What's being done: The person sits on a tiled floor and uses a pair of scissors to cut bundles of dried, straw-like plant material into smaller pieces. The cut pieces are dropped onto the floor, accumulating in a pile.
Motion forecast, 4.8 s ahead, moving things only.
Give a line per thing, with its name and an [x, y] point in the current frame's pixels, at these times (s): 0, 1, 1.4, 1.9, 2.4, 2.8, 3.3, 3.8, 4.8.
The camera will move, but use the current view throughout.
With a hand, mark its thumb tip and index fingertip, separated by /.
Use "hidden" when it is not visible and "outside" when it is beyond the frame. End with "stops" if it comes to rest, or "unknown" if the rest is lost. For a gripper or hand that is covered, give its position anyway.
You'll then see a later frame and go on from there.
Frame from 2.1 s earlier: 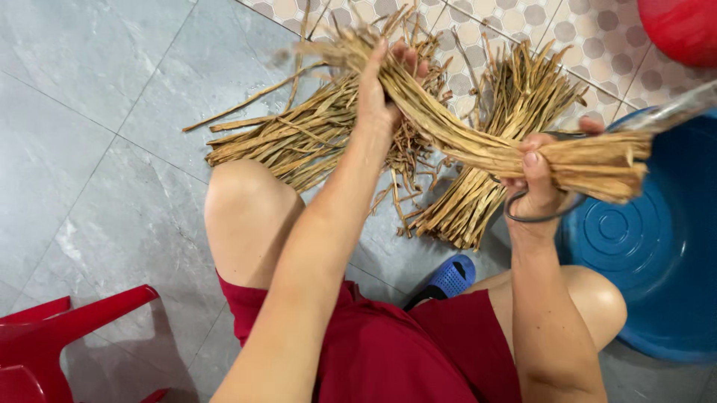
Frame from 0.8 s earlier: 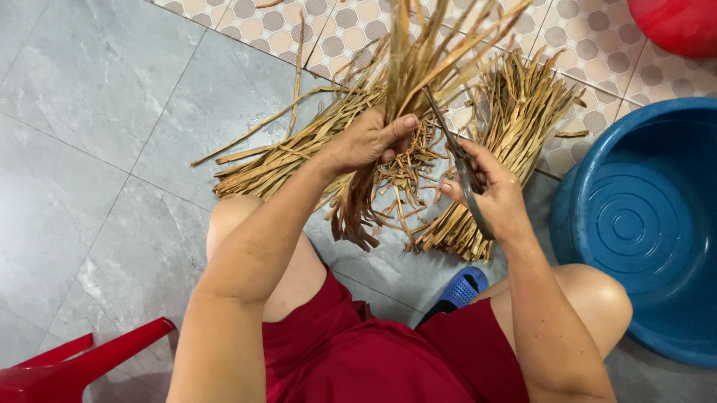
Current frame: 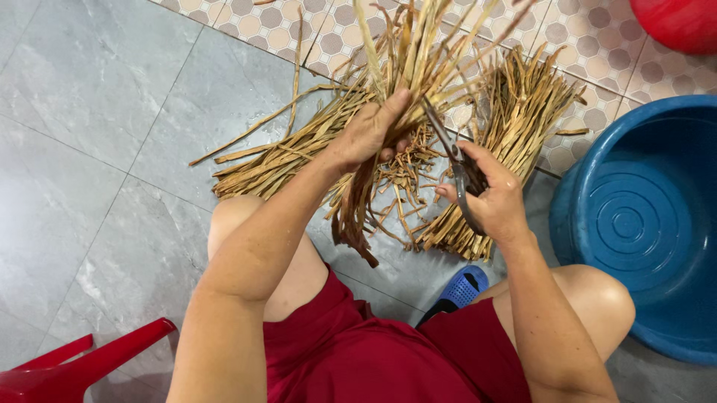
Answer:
bundle of dried plant stalks: [394, 110] [363, 110] [354, 115] [351, 127] [347, 130] [325, 115] [307, 105] [283, 92] [295, 105]
black-handled metal scissors: [455, 157] [495, 140] [489, 141] [500, 144] [494, 143] [514, 137] [456, 148] [471, 146] [465, 148]
left hand: [403, 92]/[406, 136] [388, 116]/[377, 135] [376, 123]/[361, 143] [372, 142]/[358, 155] [368, 145]/[352, 159] [350, 120]/[339, 140] [330, 110]/[325, 124] [304, 81]/[305, 101] [321, 100]/[317, 119]
right hand: [437, 190]/[461, 145] [468, 159]/[483, 127] [466, 161]/[477, 139] [484, 162]/[485, 135] [473, 165]/[477, 147] [497, 148]/[489, 141] [461, 156]/[440, 157] [467, 153]/[447, 157] [458, 154]/[447, 159]

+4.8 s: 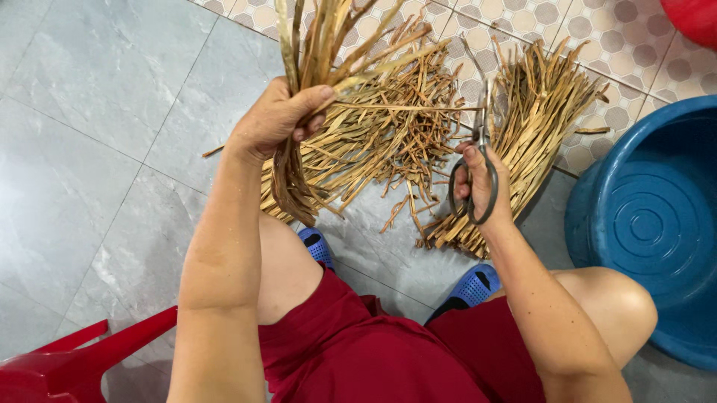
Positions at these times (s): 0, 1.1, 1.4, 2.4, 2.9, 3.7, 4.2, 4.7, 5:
bundle of dried plant stalks: [303, 95] [372, 119] [375, 123] [373, 121] [376, 128] [377, 135] [383, 151] [380, 143] [383, 157]
black-handled metal scissors: [481, 140] [471, 147] [471, 147] [485, 149] [539, 134] [517, 145] [499, 148] [509, 143] [505, 146]
left hand: [329, 90]/[326, 110] [391, 128]/[385, 127] [394, 134]/[392, 118] [391, 131]/[388, 120] [389, 142]/[383, 131] [384, 152]/[384, 127] [389, 166]/[409, 133] [384, 159]/[384, 136] [391, 173]/[398, 146]
right hand: [473, 147]/[461, 151] [462, 164]/[452, 153] [466, 160]/[449, 156] [471, 167]/[471, 149] [525, 146]/[520, 132] [503, 163]/[498, 148] [483, 165]/[482, 154] [488, 169]/[497, 140] [482, 164]/[490, 141]

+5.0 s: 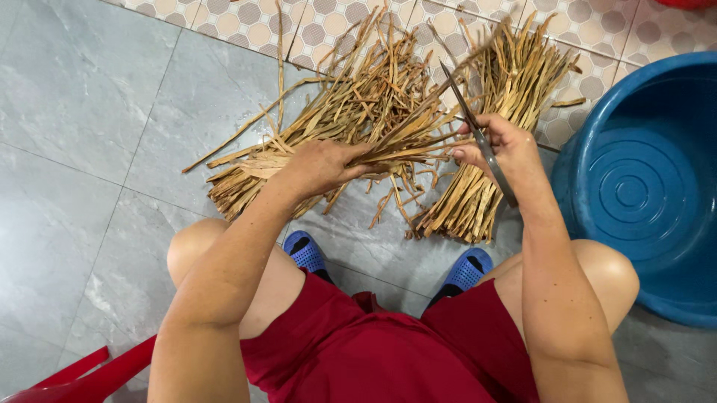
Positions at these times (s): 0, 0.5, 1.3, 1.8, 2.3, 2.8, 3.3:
bundle of dried plant stalks: [358, 157] [319, 125] [311, 133] [308, 132] [316, 135] [310, 129] [291, 125]
black-handled metal scissors: [476, 132] [537, 98] [472, 113] [471, 121] [461, 127] [474, 121] [435, 144]
left hand: [368, 171]/[372, 144] [337, 135]/[328, 148] [322, 144]/[304, 165] [316, 140]/[297, 162] [328, 140]/[306, 172] [316, 132]/[303, 158] [291, 118]/[293, 145]
right hand: [455, 152]/[461, 128] [523, 113]/[507, 107] [462, 129]/[456, 128] [463, 136]/[454, 129] [442, 145]/[446, 132] [456, 135]/[455, 130] [433, 153]/[420, 152]

